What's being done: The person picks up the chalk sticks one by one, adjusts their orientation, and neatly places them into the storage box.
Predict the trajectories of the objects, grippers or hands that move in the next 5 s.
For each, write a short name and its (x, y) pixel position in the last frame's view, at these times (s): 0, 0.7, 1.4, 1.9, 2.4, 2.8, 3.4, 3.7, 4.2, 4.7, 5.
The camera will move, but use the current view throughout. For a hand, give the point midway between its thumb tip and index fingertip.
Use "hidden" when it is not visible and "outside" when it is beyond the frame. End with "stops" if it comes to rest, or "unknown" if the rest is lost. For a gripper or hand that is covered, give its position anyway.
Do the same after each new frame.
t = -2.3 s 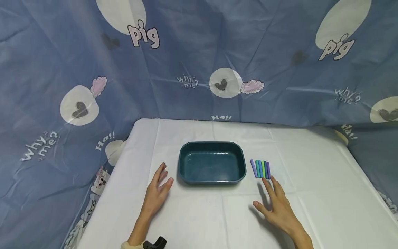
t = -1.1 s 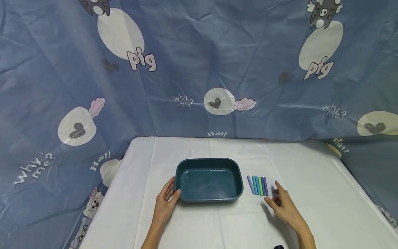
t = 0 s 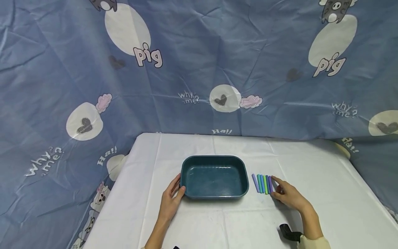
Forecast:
purple chalk stick: (271, 185) (270, 184) (270, 179) (265, 174) (256, 169) (251, 168) (243, 168) (239, 168) (234, 167) (229, 166) (225, 167)
right hand: (267, 186) (265, 184) (265, 178) (260, 173) (252, 168) (247, 166) (238, 165) (235, 165) (230, 164) (224, 163) (221, 164)

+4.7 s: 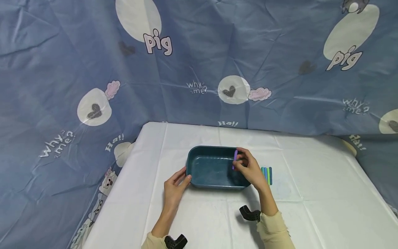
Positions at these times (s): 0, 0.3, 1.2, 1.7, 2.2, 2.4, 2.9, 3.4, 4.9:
purple chalk stick: (235, 158) (231, 159) (226, 158) (213, 156) (207, 157) (207, 159) (207, 163) (205, 165) (205, 166)
right hand: (230, 156) (227, 156) (222, 155) (208, 153) (202, 155) (202, 156) (201, 161) (199, 162) (198, 163)

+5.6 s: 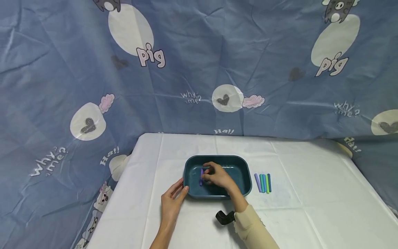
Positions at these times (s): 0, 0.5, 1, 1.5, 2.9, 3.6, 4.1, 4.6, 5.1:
right hand: (198, 171) (204, 169) (212, 167) (220, 167) (232, 164) (240, 163) (244, 164) (254, 167) (266, 171)

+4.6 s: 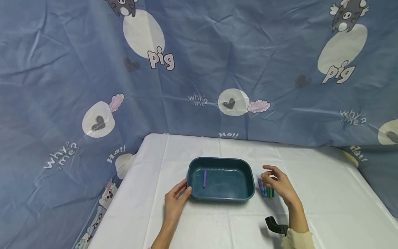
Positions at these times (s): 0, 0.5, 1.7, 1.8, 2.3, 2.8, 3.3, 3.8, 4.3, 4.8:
dark blue chalk stick: (273, 192) (273, 192) (272, 185) (272, 184) (275, 180) (272, 172) (261, 169) (251, 166) (242, 167) (235, 168)
right hand: (258, 171) (270, 176) (268, 182) (268, 182) (270, 176) (268, 168) (258, 163) (248, 162) (238, 163) (231, 164)

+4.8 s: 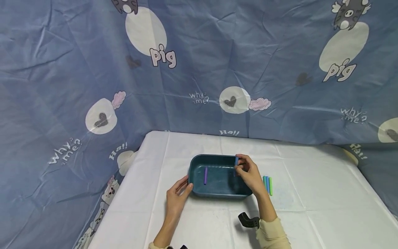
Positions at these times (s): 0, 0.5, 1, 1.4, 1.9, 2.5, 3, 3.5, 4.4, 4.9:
dark blue chalk stick: (236, 165) (231, 167) (222, 168) (219, 169) (213, 172) (211, 174) stops
right hand: (231, 161) (226, 163) (218, 164) (215, 165) (209, 169) (207, 171) stops

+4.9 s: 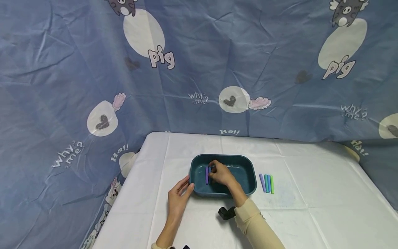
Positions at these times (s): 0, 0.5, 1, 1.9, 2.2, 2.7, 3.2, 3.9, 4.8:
right hand: (205, 170) (207, 167) (212, 161) (226, 156) (232, 156) (239, 156) (245, 157) (257, 160) (266, 168)

